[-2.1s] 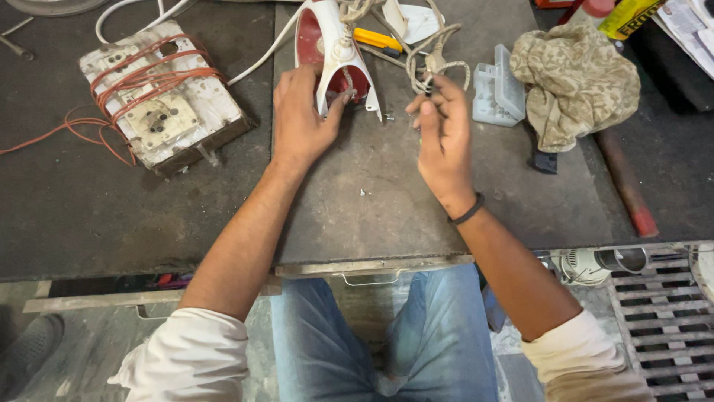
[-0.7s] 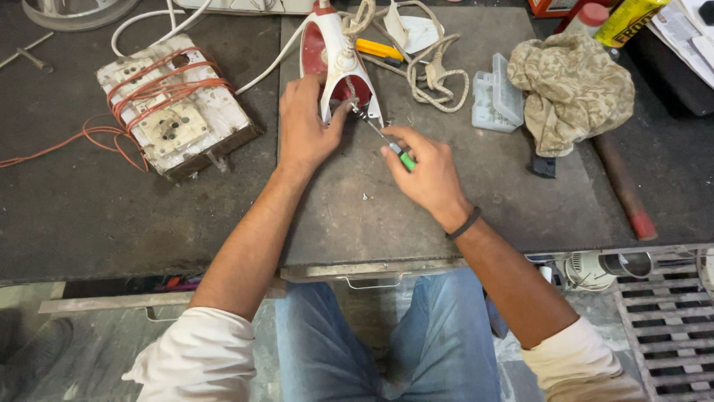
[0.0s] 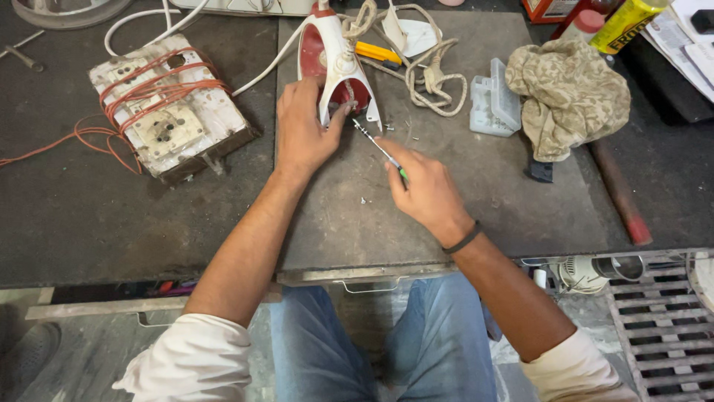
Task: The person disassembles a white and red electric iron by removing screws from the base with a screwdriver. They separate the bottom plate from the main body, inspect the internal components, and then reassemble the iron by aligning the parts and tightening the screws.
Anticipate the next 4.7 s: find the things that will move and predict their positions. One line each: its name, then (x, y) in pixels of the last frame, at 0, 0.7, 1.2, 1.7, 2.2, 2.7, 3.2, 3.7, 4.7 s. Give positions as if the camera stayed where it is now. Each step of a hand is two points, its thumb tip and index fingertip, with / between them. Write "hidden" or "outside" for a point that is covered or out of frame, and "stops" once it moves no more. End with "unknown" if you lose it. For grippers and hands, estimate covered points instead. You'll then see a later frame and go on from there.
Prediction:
green-handled screwdriver: (390, 160) (388, 154) (396, 164) (375, 153) (449, 186) (449, 186) (449, 186) (433, 139) (385, 146)
right hand: (388, 164)/(380, 139) (386, 163)/(379, 133) (395, 174)/(394, 156) (365, 153)/(375, 144) (368, 154)/(373, 146) (367, 150)/(375, 146) (372, 145)/(378, 134) (422, 125)/(415, 115) (391, 161)/(384, 134)

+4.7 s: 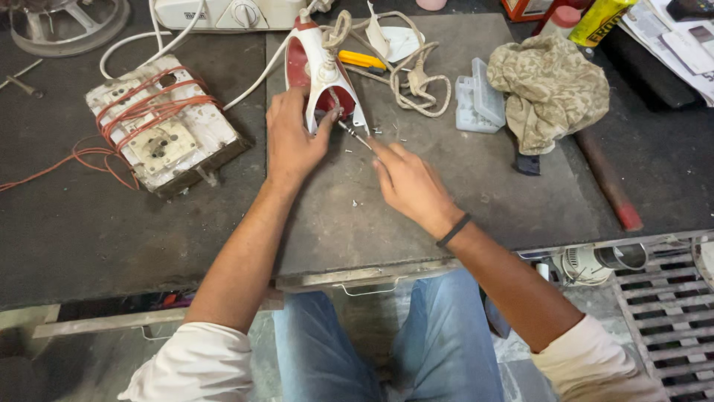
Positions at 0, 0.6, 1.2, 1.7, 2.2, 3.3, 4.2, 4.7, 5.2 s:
right hand: (376, 165)/(368, 139) (376, 163)/(369, 137) (376, 162)/(369, 137) (376, 162)/(370, 133) (374, 160)/(367, 135) (372, 162)/(366, 152) (368, 159)/(353, 159) (358, 158)/(355, 167) (363, 152)/(357, 152)

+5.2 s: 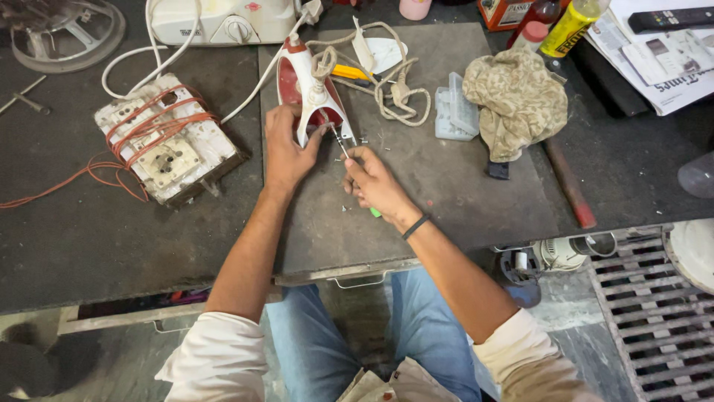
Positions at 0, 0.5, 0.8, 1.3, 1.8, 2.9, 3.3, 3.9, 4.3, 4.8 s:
green-handled screwdriver: (355, 171) (356, 180) (356, 182) (353, 182) (349, 183) stops
right hand: (347, 162)/(342, 161) (350, 161)/(342, 165) (350, 159)/(342, 161) (343, 160)/(344, 165) (340, 152)/(329, 161) (334, 146)/(333, 153) (336, 143)/(324, 153) (339, 139)/(330, 145) (334, 137)/(325, 145) (338, 134)/(323, 147)

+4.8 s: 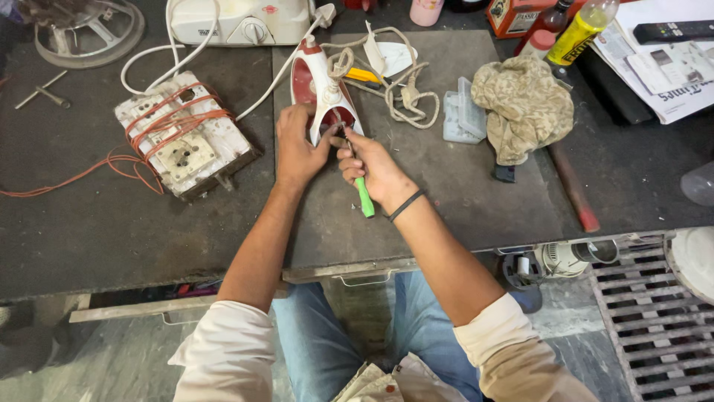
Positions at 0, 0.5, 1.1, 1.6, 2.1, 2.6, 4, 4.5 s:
green-handled screwdriver: (358, 176) (358, 178) (356, 177) (356, 176) (364, 184) (408, 141) (410, 133) (410, 141)
right hand: (351, 132)/(336, 144) (351, 135)/(341, 144) (348, 134)/(343, 142) (349, 133)/(342, 140) (350, 146)/(337, 150) (402, 110)/(387, 105) (401, 131)/(401, 126) (393, 150)/(395, 142)

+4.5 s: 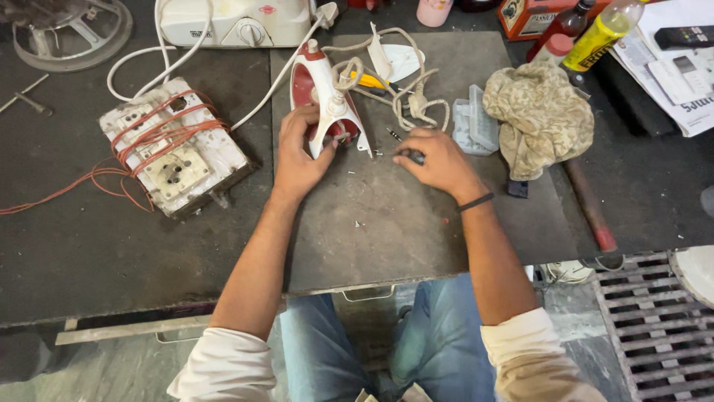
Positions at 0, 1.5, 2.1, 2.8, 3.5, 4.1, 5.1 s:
green-handled screwdriver: (415, 155) (425, 168) stops
right hand: (396, 163)/(399, 154) (367, 169)/(360, 163) (339, 156)/(336, 144) (343, 160)/(349, 138) (346, 156)/(343, 149) (341, 154)/(339, 147) (345, 150)/(341, 144)

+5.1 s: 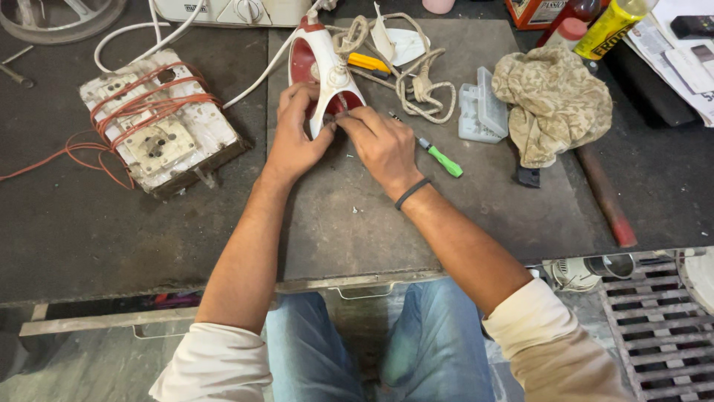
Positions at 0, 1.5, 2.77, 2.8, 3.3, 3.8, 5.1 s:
green-handled screwdriver: (430, 147) (430, 147) (430, 147) (430, 147) (433, 150) (440, 129) (387, 158)
right hand: (346, 126)/(342, 118) (342, 123)/(368, 115) (347, 121)/(374, 111) (347, 122)/(374, 111) (425, 142)/(435, 125) (440, 140)/(440, 137) (389, 169)/(399, 156)

